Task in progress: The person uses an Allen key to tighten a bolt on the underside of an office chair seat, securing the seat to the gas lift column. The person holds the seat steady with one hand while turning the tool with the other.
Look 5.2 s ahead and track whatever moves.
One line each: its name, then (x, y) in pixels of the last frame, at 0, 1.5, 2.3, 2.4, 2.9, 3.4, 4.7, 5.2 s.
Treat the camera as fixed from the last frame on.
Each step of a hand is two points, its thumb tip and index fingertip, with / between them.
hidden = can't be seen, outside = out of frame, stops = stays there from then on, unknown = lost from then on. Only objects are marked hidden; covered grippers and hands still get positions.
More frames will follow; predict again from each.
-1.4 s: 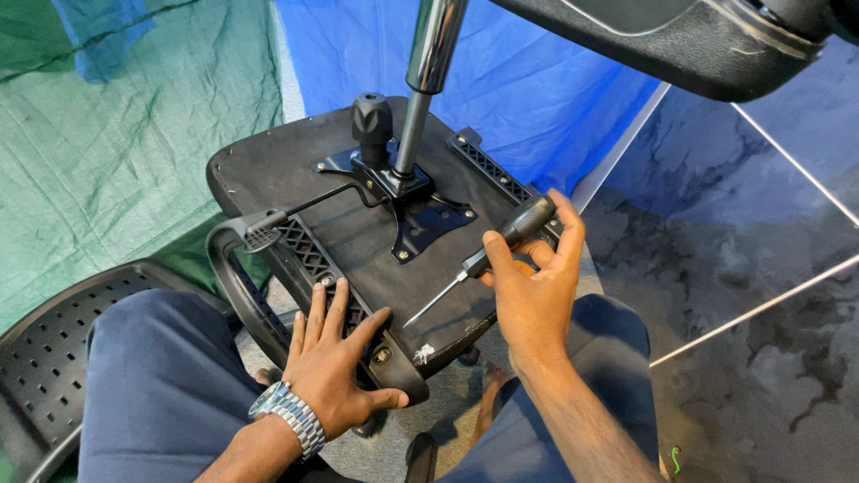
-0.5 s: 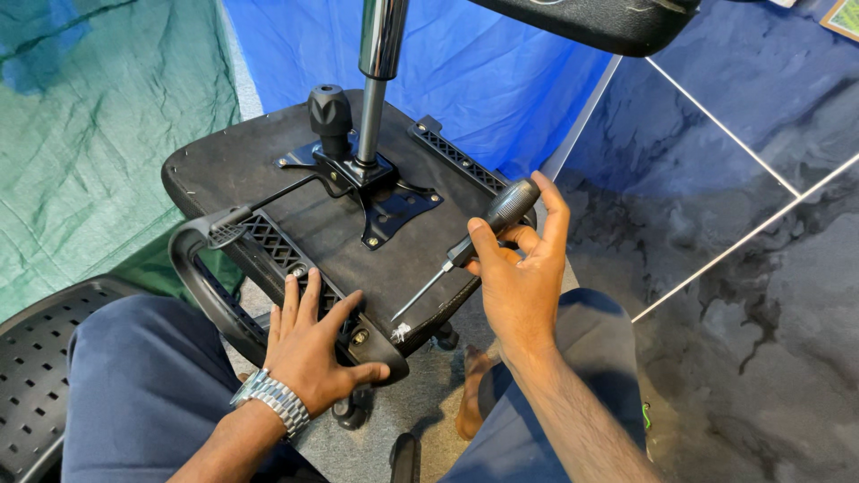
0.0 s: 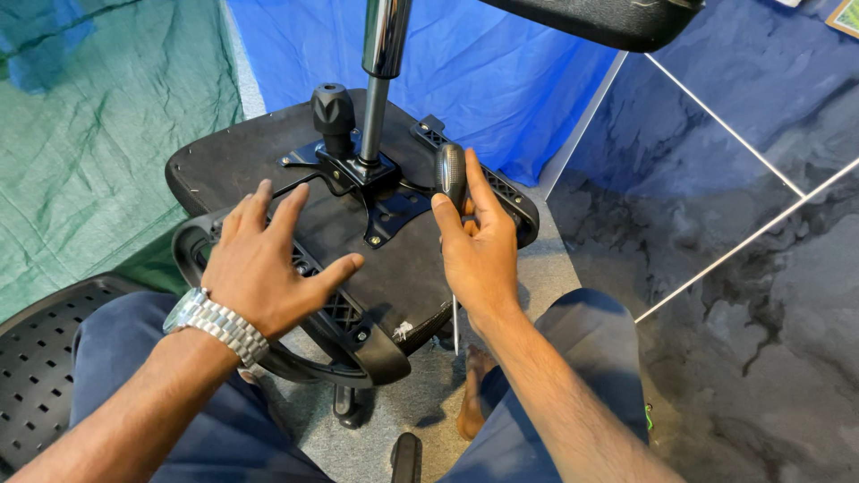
black-handled screwdriver: (452, 204) (455, 207) (415, 220) (414, 219) (411, 227) (411, 230) (402, 224) (391, 235)
left hand: (350, 266)/(300, 186) (349, 269)/(352, 243) (392, 286)/(383, 253) (391, 283)/(382, 254) (384, 282)/(378, 270) (386, 281)/(380, 269) (371, 273)/(383, 252) (369, 284)/(374, 261)
right hand: (435, 203)/(472, 152) (440, 202)/(468, 174) (403, 214)/(458, 149) (401, 214)/(455, 148) (406, 216)/(450, 163) (405, 219)/(450, 163) (392, 227)/(432, 155) (382, 245)/(409, 172)

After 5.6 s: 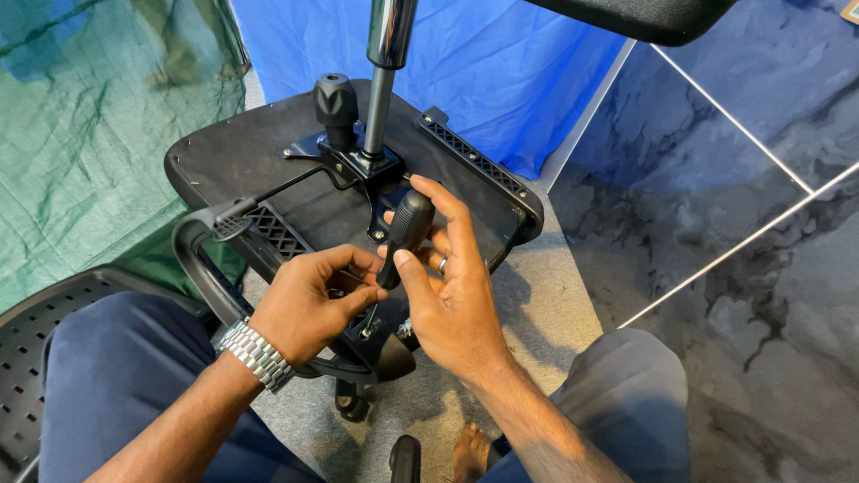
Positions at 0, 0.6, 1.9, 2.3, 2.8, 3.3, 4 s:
black-handled screwdriver: (400, 244) (389, 243) (371, 266) (379, 260) (381, 255) (396, 255) (386, 261)
left hand: (374, 290)/(377, 270) (376, 299)/(378, 289) (374, 326)/(374, 314) stops
right hand: (402, 258)/(419, 184) (380, 250)/(391, 187) (346, 283)/(358, 218) (352, 272)/(368, 215) (359, 265)/(375, 207) (377, 255)/(387, 201) (358, 265)/(368, 209)

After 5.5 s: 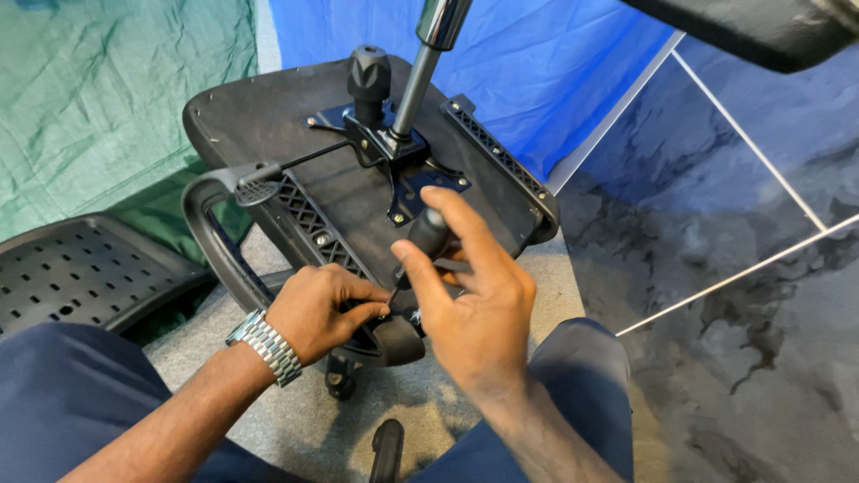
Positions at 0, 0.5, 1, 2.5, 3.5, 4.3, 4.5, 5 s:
left hand: (382, 312)/(386, 301) (402, 279)/(421, 249) (402, 280)/(410, 242) (396, 281)/(398, 249) (393, 282)/(405, 255) (401, 284)/(411, 252) (390, 286)/(399, 256) (395, 284)/(403, 253)
right hand: (402, 250)/(428, 193) (404, 256)/(420, 191) (405, 252)/(416, 194) (398, 247)/(413, 195) (401, 253)/(407, 201) (403, 254)/(403, 202) (397, 255)/(403, 203) (400, 253)/(410, 200)

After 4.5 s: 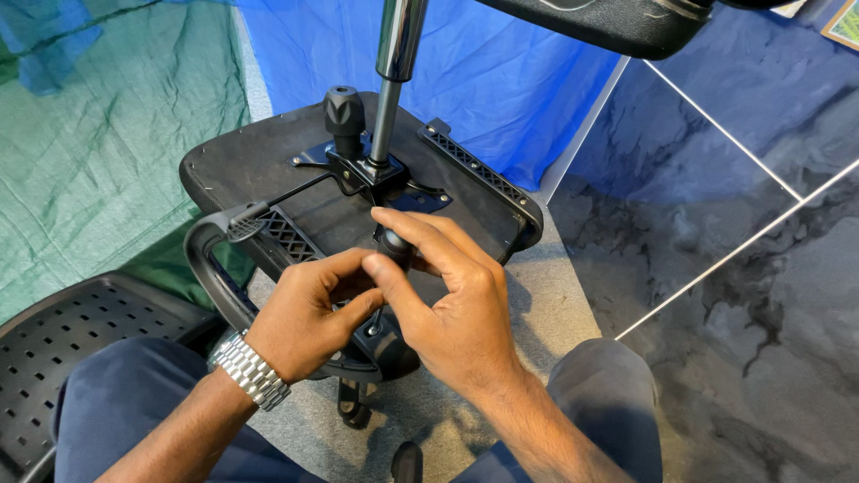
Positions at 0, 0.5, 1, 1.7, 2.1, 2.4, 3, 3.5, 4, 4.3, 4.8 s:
left hand: (380, 297)/(386, 267) (383, 294)/(389, 264) (375, 290)/(389, 251) (382, 294)/(388, 268) (384, 288)/(392, 254) (384, 292)/(392, 259) (382, 289)/(390, 255) (376, 285)/(388, 253) (381, 276)/(395, 235) (381, 276)/(393, 237) (375, 269)/(387, 234)
right hand: (375, 263)/(374, 216) (378, 262)/(380, 212) (393, 263)/(398, 194) (393, 262)/(396, 208) (392, 270)/(398, 216) (391, 266)/(403, 208) (390, 252)/(396, 221) (390, 249)/(386, 210) (390, 243)/(397, 203) (378, 250)/(394, 213) (385, 244)/(383, 207)

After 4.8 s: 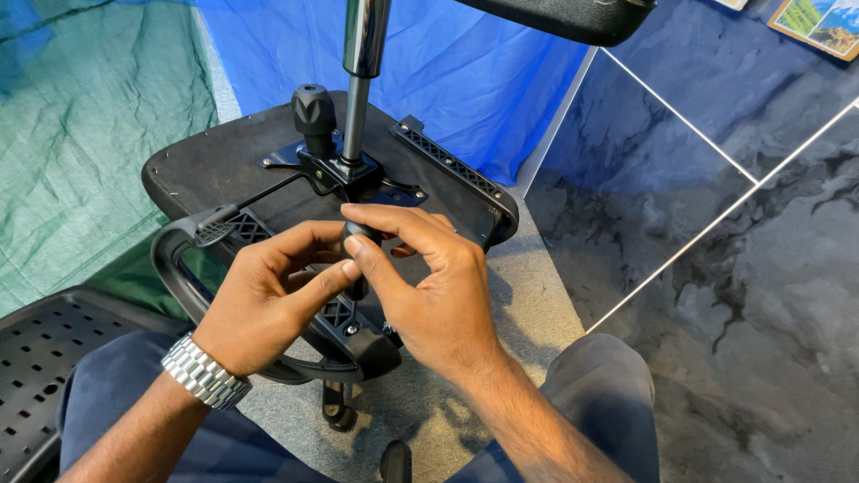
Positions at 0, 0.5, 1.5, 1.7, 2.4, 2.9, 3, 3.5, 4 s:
left hand: (348, 272)/(360, 237) (352, 280)/(363, 242) (347, 279)/(360, 243) (345, 280)/(358, 245) (349, 291)/(343, 213) (349, 277)/(343, 208) (350, 270)/(357, 231) (354, 275)/(353, 209) (353, 276)/(354, 221)
right hand: (353, 246)/(349, 208) (348, 254)/(357, 217) (353, 250)/(357, 197) (342, 258)/(358, 193) (342, 246)/(342, 202) (344, 244)/(338, 209) (339, 246)/(330, 205) (338, 254)/(342, 201) (339, 250)/(336, 199)

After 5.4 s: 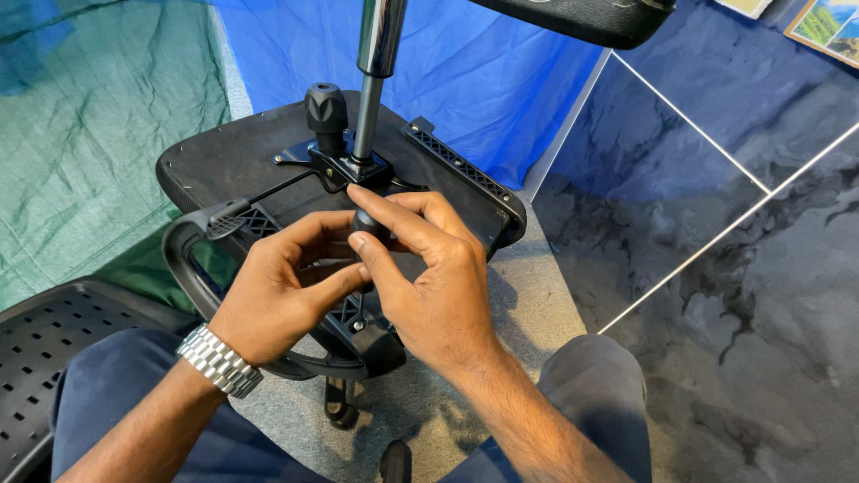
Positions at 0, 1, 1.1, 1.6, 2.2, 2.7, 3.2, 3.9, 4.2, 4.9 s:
black-handled screwdriver: (368, 237) (371, 236) (369, 237) (371, 249) (368, 243) (371, 250) (369, 255) (368, 249) (370, 252) (377, 248)
right hand: (356, 243)/(352, 191) (357, 238)/(352, 199) (363, 238)/(358, 186) (371, 241)/(365, 195) (366, 239)/(365, 195) (375, 234)/(368, 192) (365, 239)/(357, 199) (353, 243)/(359, 207) (367, 241)/(362, 204) (357, 242)/(369, 204)

